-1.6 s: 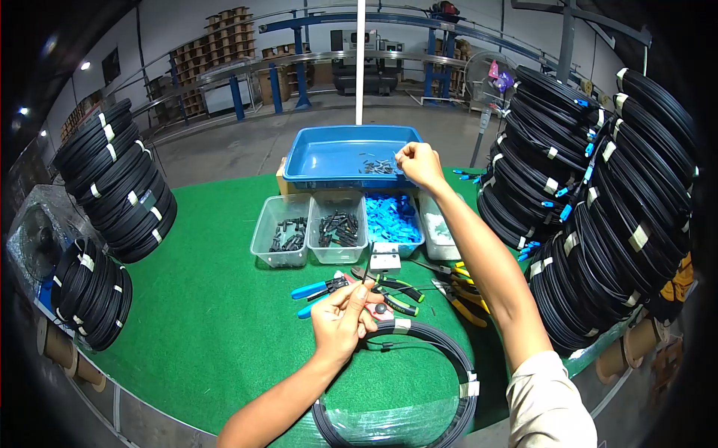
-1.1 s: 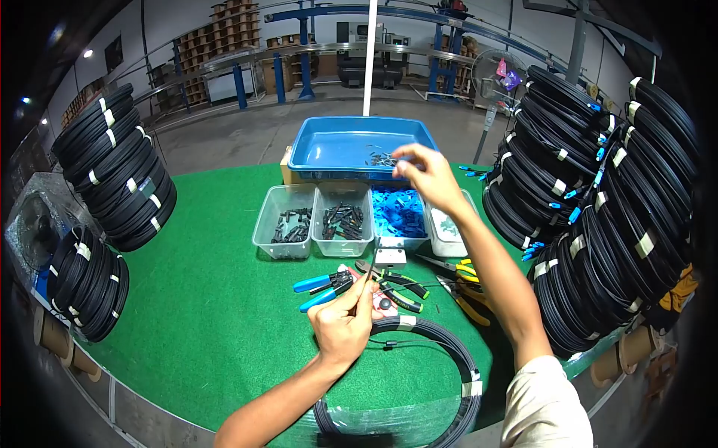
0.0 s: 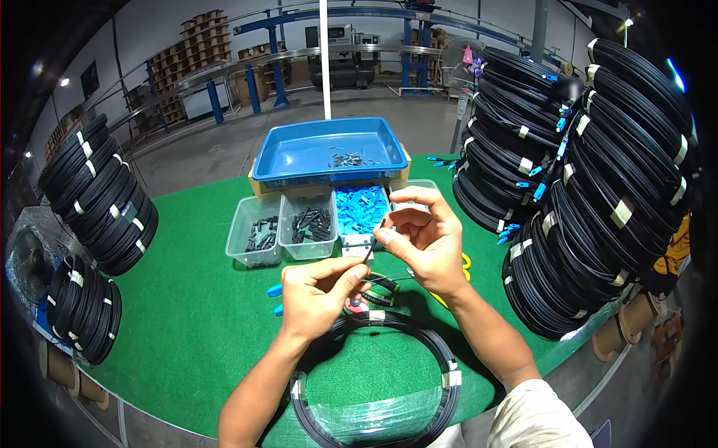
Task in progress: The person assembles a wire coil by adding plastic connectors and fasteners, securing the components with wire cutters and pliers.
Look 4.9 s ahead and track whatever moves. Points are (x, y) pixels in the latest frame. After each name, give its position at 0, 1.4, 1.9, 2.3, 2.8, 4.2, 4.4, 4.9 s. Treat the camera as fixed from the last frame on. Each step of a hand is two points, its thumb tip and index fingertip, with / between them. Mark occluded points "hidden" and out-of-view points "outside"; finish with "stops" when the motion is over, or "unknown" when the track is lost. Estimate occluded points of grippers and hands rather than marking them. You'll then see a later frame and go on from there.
left hand: (361, 269)/(364, 259) (361, 274)/(362, 266) (361, 278)/(362, 267) (362, 277)/(359, 268) (367, 282)/(365, 275) (340, 264)/(352, 273) stops
right hand: (379, 237)/(393, 193) (393, 231)/(395, 225) (393, 237)/(396, 231) (395, 238)/(394, 231) (395, 232)/(395, 228) (344, 239)/(346, 191) (343, 239)/(344, 196) (343, 239)/(347, 202)

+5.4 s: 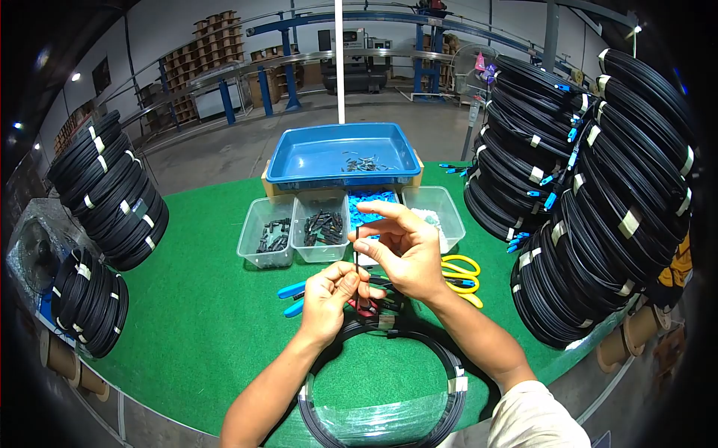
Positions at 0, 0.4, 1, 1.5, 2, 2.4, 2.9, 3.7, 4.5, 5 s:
left hand: (356, 271)/(364, 279) (356, 271)/(363, 277) (357, 272)/(367, 278) (360, 273)/(369, 278) (362, 276)/(370, 280) (364, 278)/(372, 282) (364, 279)/(373, 283) (365, 281)/(374, 284) stops
right hand: (360, 244)/(358, 207) (358, 243)/(359, 209) (365, 236)/(367, 225) (374, 236)/(373, 234) (376, 236)/(378, 235) (380, 235)/(380, 235) (380, 237)/(379, 237) (389, 233)/(385, 237) (384, 238)/(383, 238) (392, 241)/(391, 242)

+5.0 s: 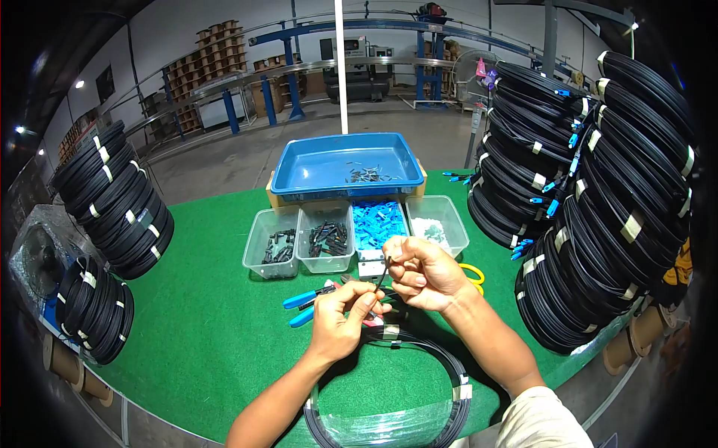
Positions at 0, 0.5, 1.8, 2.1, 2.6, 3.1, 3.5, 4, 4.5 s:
yellow-handled wire stripper: hidden hidden (453, 307) (453, 307) (453, 307) (453, 307) (453, 307) (448, 303) (445, 329)
left hand: (373, 294)/(379, 295) (365, 289)/(373, 287) (351, 300)/(349, 288) (356, 302)/(355, 287) (358, 302)/(359, 290) (359, 287)/(356, 279) (346, 276)/(341, 262) (341, 272)/(346, 266) (344, 281)/(350, 276)
right hand: (395, 252)/(394, 254) (391, 243)/(391, 244) (390, 219)/(386, 225) (377, 250)/(377, 253) (391, 246)/(390, 249) (420, 281)/(420, 274) (447, 302)/(449, 298) (449, 321)/(460, 303) (463, 327)/(464, 316)

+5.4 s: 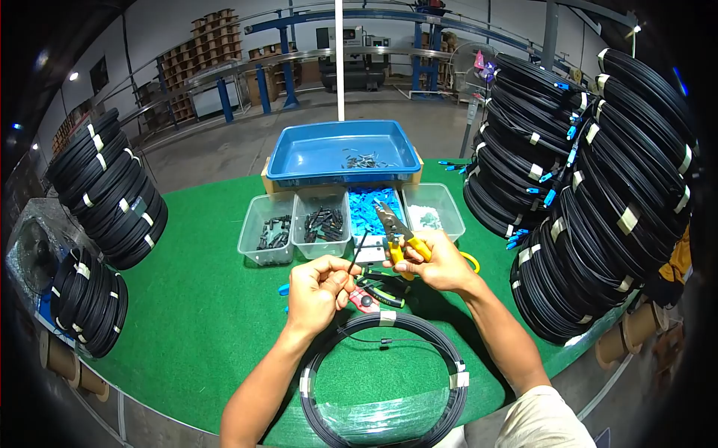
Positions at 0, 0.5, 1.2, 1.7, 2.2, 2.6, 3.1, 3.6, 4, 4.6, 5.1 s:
yellow-handled wire stripper: (401, 235) (404, 239) (405, 245) (406, 246) (406, 246) (409, 247) (412, 248) (416, 243) (417, 155) (397, 143) (429, 219)
right hand: (395, 267)/(396, 259) (404, 260)/(398, 250) (409, 263)/(405, 256) (411, 265)/(411, 259) (411, 265)/(418, 260) (407, 265)/(417, 262) (409, 263)/(414, 259) (415, 257)/(419, 254) (421, 175)/(425, 173) (415, 142)/(406, 134) (434, 233)/(434, 229)

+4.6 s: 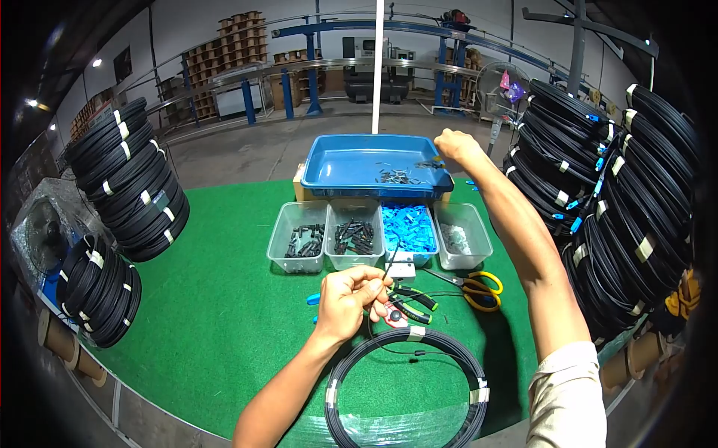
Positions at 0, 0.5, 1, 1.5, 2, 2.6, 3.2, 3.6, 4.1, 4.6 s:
black cable coil with loose ends: (406, 396) (415, 398) (422, 401) (421, 399) (422, 397) (429, 394) (425, 396) (413, 400) stops
yellow-handled wire stripper: (435, 162) (464, 239) (463, 309) stops
left hand: (379, 280)/(388, 280) (385, 276)/(387, 268) (396, 292)/(396, 277) (392, 301)/(398, 285) (400, 303)/(406, 290) (409, 306)/(419, 309) (407, 305)/(417, 309) (408, 303)/(418, 306) (369, 265)/(373, 263) (359, 258)/(359, 257)
right hand: (450, 162)/(441, 153) (466, 253)/(466, 249) (431, 272)/(430, 264) (433, 245)/(428, 249) (437, 253)/(430, 253) (464, 249)/(451, 246) (450, 264)/(440, 260) (454, 258)/(445, 253) (430, 328)/(431, 308) (416, 310)/(418, 306)

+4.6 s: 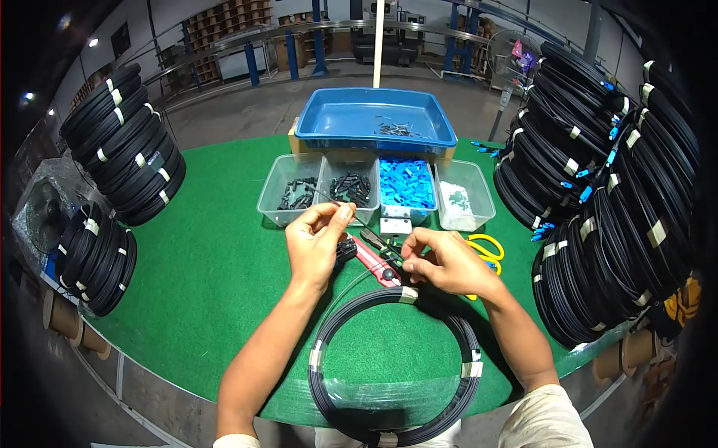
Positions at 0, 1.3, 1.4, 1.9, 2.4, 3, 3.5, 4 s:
black cable coil with loose ends: (395, 365) (396, 361) (394, 357) (387, 334) (390, 325) (397, 349) (397, 352) (404, 367)
small black plastic connector: hidden hidden hidden hidden hidden hidden (364, 181) (384, 212)
left hand: (347, 208)/(348, 208) (316, 178)/(314, 168) (322, 174)/(322, 164) (343, 190)/(352, 189) (345, 196)/(354, 193) (345, 192)/(357, 192) (363, 189)/(367, 178) (384, 219)/(387, 197)
right hand: (408, 269)/(411, 265) (457, 198)/(455, 188) (458, 179)/(456, 169) (428, 130)/(425, 132) (420, 185)/(416, 182) (440, 231)/(441, 226) (430, 230)/(429, 225) (444, 241)/(442, 234)

